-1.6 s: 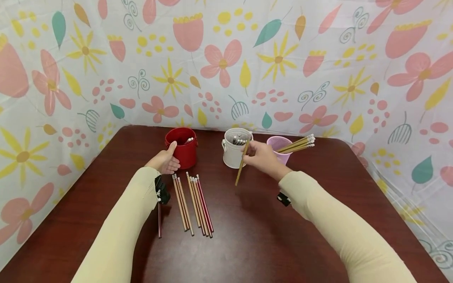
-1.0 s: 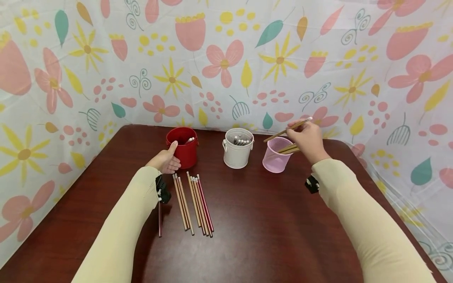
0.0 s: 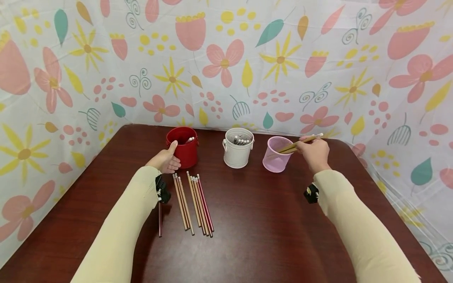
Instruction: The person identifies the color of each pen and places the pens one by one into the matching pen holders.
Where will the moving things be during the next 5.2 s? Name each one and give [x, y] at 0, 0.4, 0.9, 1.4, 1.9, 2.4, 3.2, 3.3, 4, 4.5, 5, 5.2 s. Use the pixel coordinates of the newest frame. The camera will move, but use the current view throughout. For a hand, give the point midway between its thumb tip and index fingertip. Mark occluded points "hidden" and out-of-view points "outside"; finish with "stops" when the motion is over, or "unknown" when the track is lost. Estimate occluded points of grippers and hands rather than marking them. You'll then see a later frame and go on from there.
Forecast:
yellow pencil: [299, 144] [294, 148] stops
yellow pencil: [186, 205] [186, 205] [186, 205] [186, 205] [186, 205] [186, 205] [186, 206] [186, 205] [188, 205] [190, 198] [203, 161] [222, 146]
right hand: [307, 142] [301, 150] [301, 149] [294, 156] [257, 174] [210, 200] [198, 211] [197, 211] [197, 210] [203, 206] [217, 172] [230, 157]

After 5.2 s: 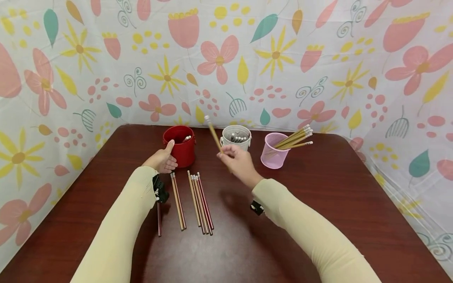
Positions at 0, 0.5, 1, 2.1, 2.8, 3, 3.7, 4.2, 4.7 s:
yellow pencil: [219, 145] [270, 116] [305, 104] [292, 139] [290, 141] [290, 141] hidden hidden hidden
left hand: [182, 152] [181, 151] [181, 151] [180, 151] [180, 151] [180, 151] [182, 152] [176, 170] [169, 186]
right hand: [227, 155] [271, 126] [306, 116] [301, 142] [297, 148] [297, 148] [296, 152] [294, 157] [293, 157]

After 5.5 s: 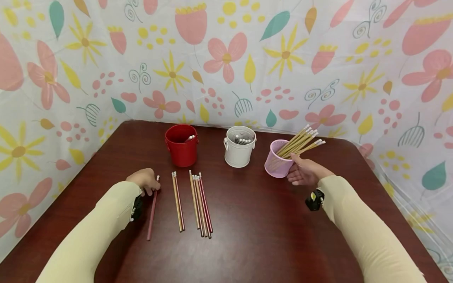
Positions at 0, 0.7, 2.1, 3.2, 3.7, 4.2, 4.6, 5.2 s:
red pencil: [154, 208] [158, 177] [154, 120] [180, 130] [185, 136] [185, 141] stops
left hand: [164, 188] [167, 163] [155, 109] [190, 124] [193, 136] [193, 142] [193, 142] [174, 170]

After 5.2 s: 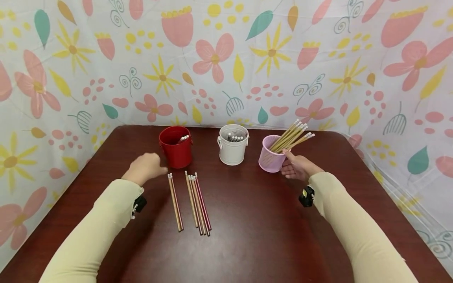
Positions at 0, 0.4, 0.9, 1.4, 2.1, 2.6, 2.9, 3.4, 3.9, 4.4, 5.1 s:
yellow pencil: [174, 203] [175, 203] [169, 205] [165, 196] [184, 175] [220, 155] [242, 135] [259, 127] [266, 139] [272, 138] [274, 142]
left hand: [169, 171] [177, 188] [178, 188] [180, 181] [198, 170] [229, 156] [250, 134] [268, 125] [275, 138] [281, 138] [283, 142]

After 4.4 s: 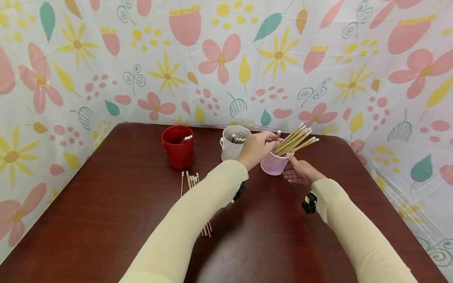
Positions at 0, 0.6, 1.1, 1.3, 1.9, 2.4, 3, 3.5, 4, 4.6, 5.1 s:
yellow pencil: [276, 141] [278, 145] [282, 146] [292, 153] stops
red pencil: [182, 186] [182, 186] [182, 186] [182, 186] [182, 186] [182, 204] [179, 206] [172, 203] [175, 167] [162, 133] [155, 117]
left hand: [285, 142] [288, 145] [286, 146] [280, 149] [236, 168] [193, 180] [190, 190] [188, 188] [183, 158] [168, 131] [160, 115]

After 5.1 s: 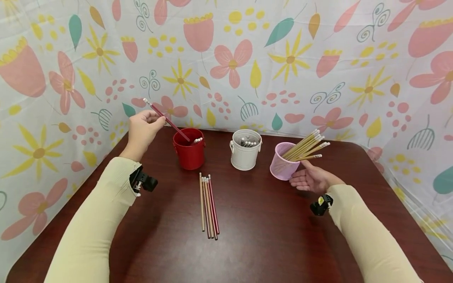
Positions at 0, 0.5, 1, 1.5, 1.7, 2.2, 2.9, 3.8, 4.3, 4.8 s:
red pencil: [166, 119] [168, 112] [180, 132] [183, 140] [183, 141] [184, 145] [192, 143] [193, 142] hidden hidden
left hand: [172, 118] [171, 109] [185, 130] [188, 139] [189, 142] [192, 146] [201, 145] [203, 157] [208, 195] [210, 192]

